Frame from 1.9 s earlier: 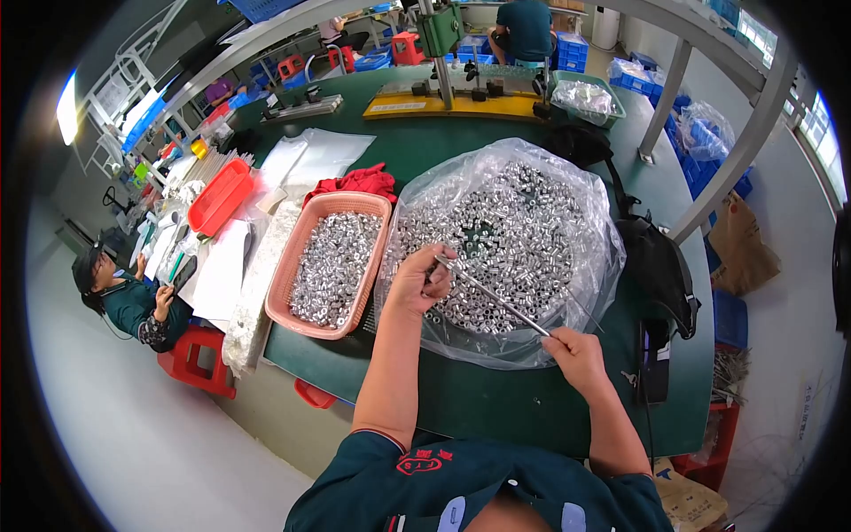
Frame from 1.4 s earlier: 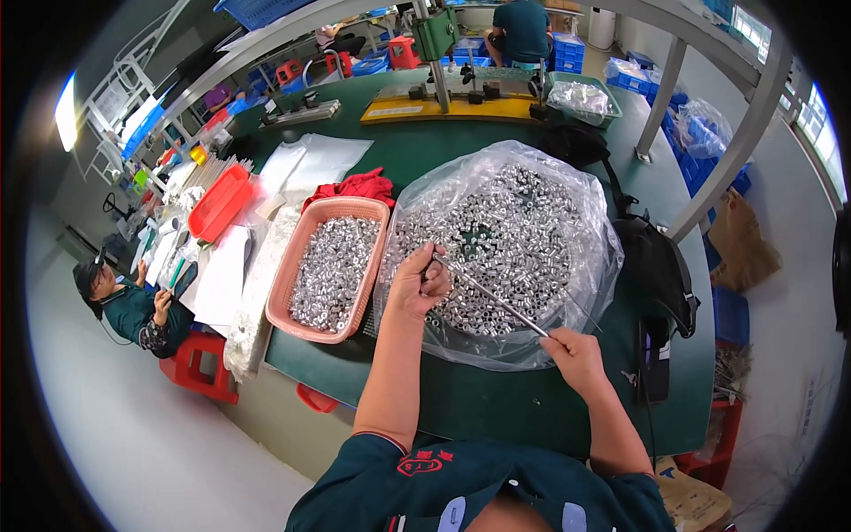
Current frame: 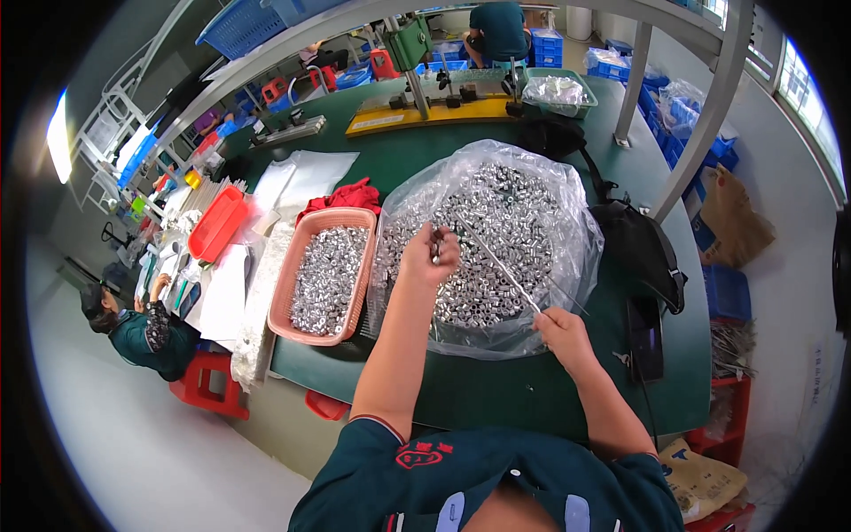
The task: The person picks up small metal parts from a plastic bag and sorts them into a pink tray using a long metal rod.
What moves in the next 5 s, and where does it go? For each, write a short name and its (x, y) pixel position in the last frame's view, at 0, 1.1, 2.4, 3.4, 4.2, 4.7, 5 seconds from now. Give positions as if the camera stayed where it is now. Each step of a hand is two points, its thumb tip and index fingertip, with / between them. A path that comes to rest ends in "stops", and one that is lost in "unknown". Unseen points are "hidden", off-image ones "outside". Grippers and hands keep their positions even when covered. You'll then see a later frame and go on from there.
long metal rod: (504, 270) (485, 288) (490, 288) stops
handful of small metal rings: (435, 250) (423, 264) (427, 265) (426, 266) (435, 269) (432, 269) (419, 263)
left hand: (426, 223)/(443, 229) (412, 242)/(424, 242) (419, 241)/(440, 243) (424, 244)/(431, 252) (432, 242)/(454, 250) (421, 241)/(445, 248) (415, 249)/(424, 243)

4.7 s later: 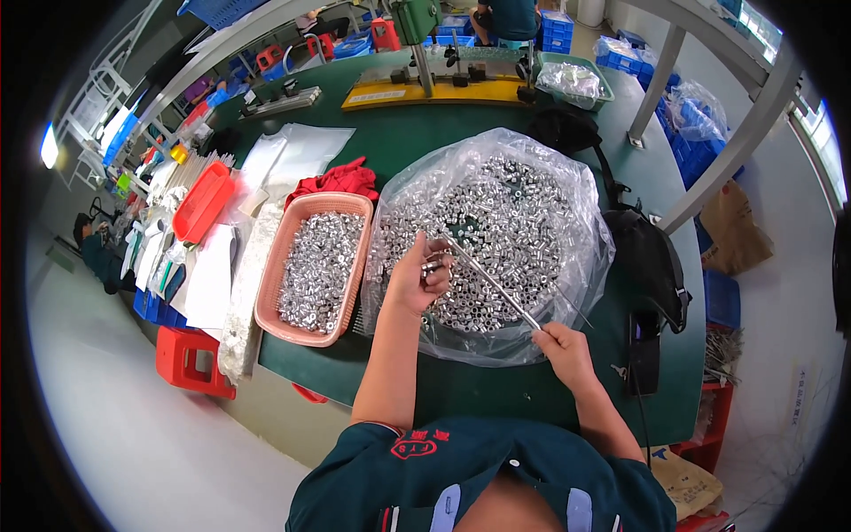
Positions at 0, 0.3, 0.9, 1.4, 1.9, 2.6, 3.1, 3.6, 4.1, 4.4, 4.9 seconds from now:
long metal rod: (495, 283) (492, 286) (496, 301) (508, 310) (494, 302) stops
handful of small metal rings: (431, 265) (417, 257) (426, 271) (443, 287) (429, 273) (436, 281) (431, 270) (438, 275) stops
left hand: (420, 234)/(446, 243) (414, 242)/(423, 236) (431, 251)/(443, 242) (444, 272)/(460, 264) (425, 245)/(449, 238) (441, 251)/(458, 249) (411, 231)/(450, 246) (435, 243)/(453, 248) (443, 248)/(460, 256) (414, 230)/(458, 250) (420, 231)/(461, 259)
right hand: (537, 334)/(539, 339) (538, 335)/(540, 340) (546, 336)/(552, 331) (561, 335)/(571, 332) (548, 339)/(555, 337) (553, 337)/(559, 335) (537, 340)/(544, 342) (549, 338)/(555, 332) (547, 338)/(553, 334) (542, 338)/(548, 339) (549, 336)/(556, 333)

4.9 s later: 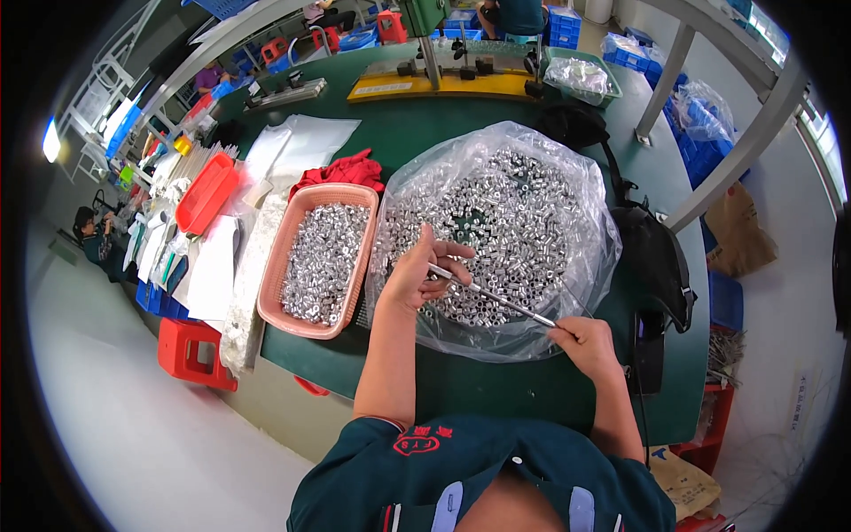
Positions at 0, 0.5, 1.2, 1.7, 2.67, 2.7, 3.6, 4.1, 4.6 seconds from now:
long metal rod: (493, 297) (494, 296) (492, 299) (486, 293) (489, 293) (489, 293) (487, 288) (496, 284) (503, 277)
handful of small metal rings: (444, 273) (445, 270) (447, 275) (445, 264) (443, 264) (443, 265) (449, 259) (463, 256) (476, 251)
left hand: (426, 225)/(467, 253) (428, 226)/(469, 253) (433, 225)/(473, 257) (406, 221)/(468, 238) (426, 234)/(430, 220) (428, 234)/(432, 220) (428, 228)/(446, 223) (440, 232)/(454, 232) (421, 220)/(455, 223)
right hand: (553, 332)/(561, 329) (551, 331)/(559, 331) (543, 334)/(554, 334) (538, 335)/(543, 339) (543, 334)/(549, 335) (543, 334)/(549, 335) (536, 334)/(538, 341) (541, 333)/(541, 343) (545, 330)/(543, 336)

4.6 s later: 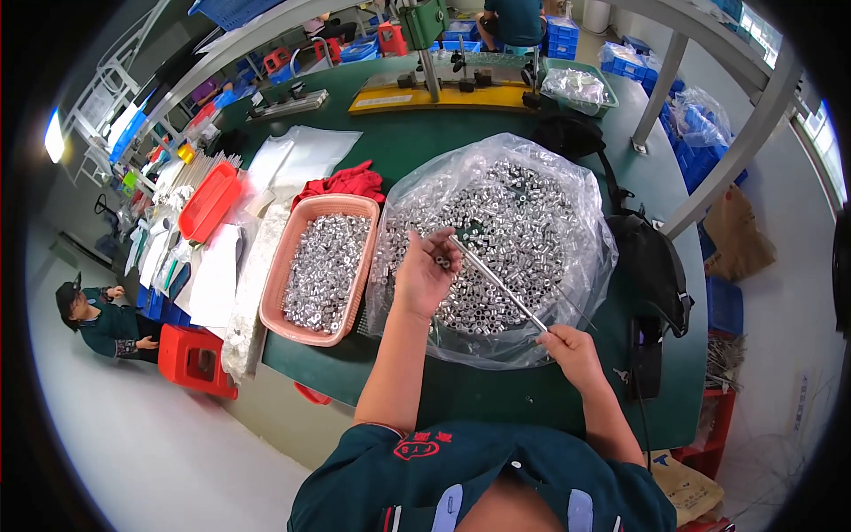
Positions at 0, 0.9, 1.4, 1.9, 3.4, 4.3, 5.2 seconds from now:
long metal rod: (501, 286) (492, 299) (485, 300) (487, 297) (382, 312) (520, 278) (512, 288)
handful of small metal rings: (475, 261) (464, 278) (457, 280) (460, 277) (360, 289) hidden hidden
left hand: (420, 231)/(454, 233) (439, 245)/(440, 228) (413, 235)/(438, 225) (432, 241)/(434, 222) (339, 272)/(361, 279) (449, 286)/(427, 267) (459, 245)/(453, 242)
right hand: (542, 338)/(541, 344) (536, 342)/(542, 342) (533, 343)/(538, 341) (534, 344)/(540, 343) (430, 368)/(436, 377) (530, 343)/(533, 348) (521, 346)/(526, 351)

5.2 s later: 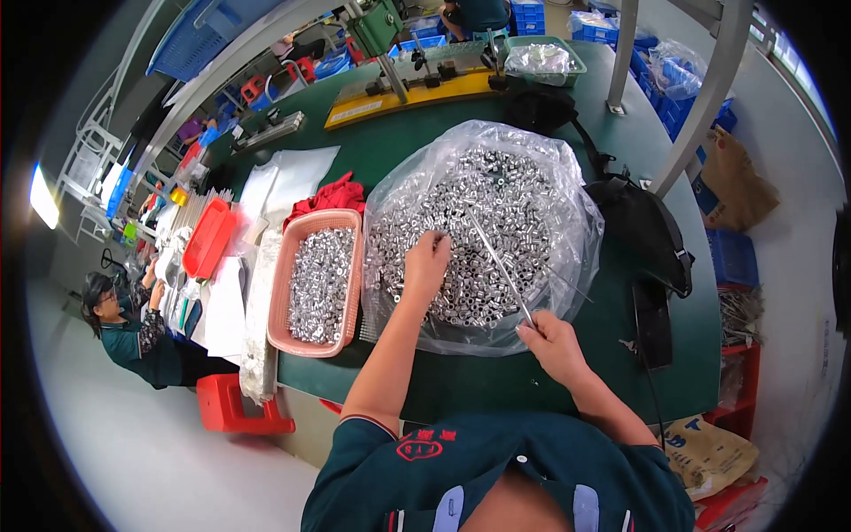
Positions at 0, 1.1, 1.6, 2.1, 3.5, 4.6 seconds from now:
long metal rod: (504, 273) (478, 290) (478, 289) (479, 283) stops
handful of small metal rings: (436, 239) (418, 264) (421, 263) (422, 259) (430, 263) (416, 263)
left hand: (447, 238)/(442, 236) (411, 237)/(425, 241) (416, 237)/(428, 241) (414, 235)/(427, 237) (425, 236)/(439, 229) (400, 235)/(422, 229)

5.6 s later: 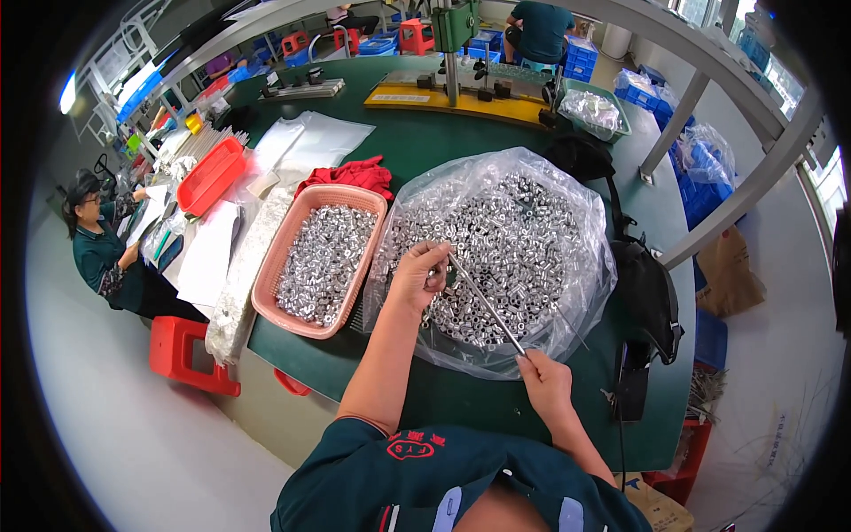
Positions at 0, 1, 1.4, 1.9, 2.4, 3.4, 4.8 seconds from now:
long metal rod: (489, 306) (508, 306) (488, 303) (480, 309) (487, 303) (486, 307) (507, 305)
left hand: (441, 243)/(445, 252) (455, 247)/(478, 260) (431, 243)/(443, 247) (430, 244)/(439, 253) (439, 242)/(453, 250) (425, 238)/(437, 248) (430, 243)/(439, 245)
right hand: (522, 359)/(525, 360) (526, 354)/(517, 363) (522, 362)/(514, 370) (521, 365)/(519, 368) (521, 364)/(516, 370) (525, 364)/(521, 369) (535, 352)/(543, 352)

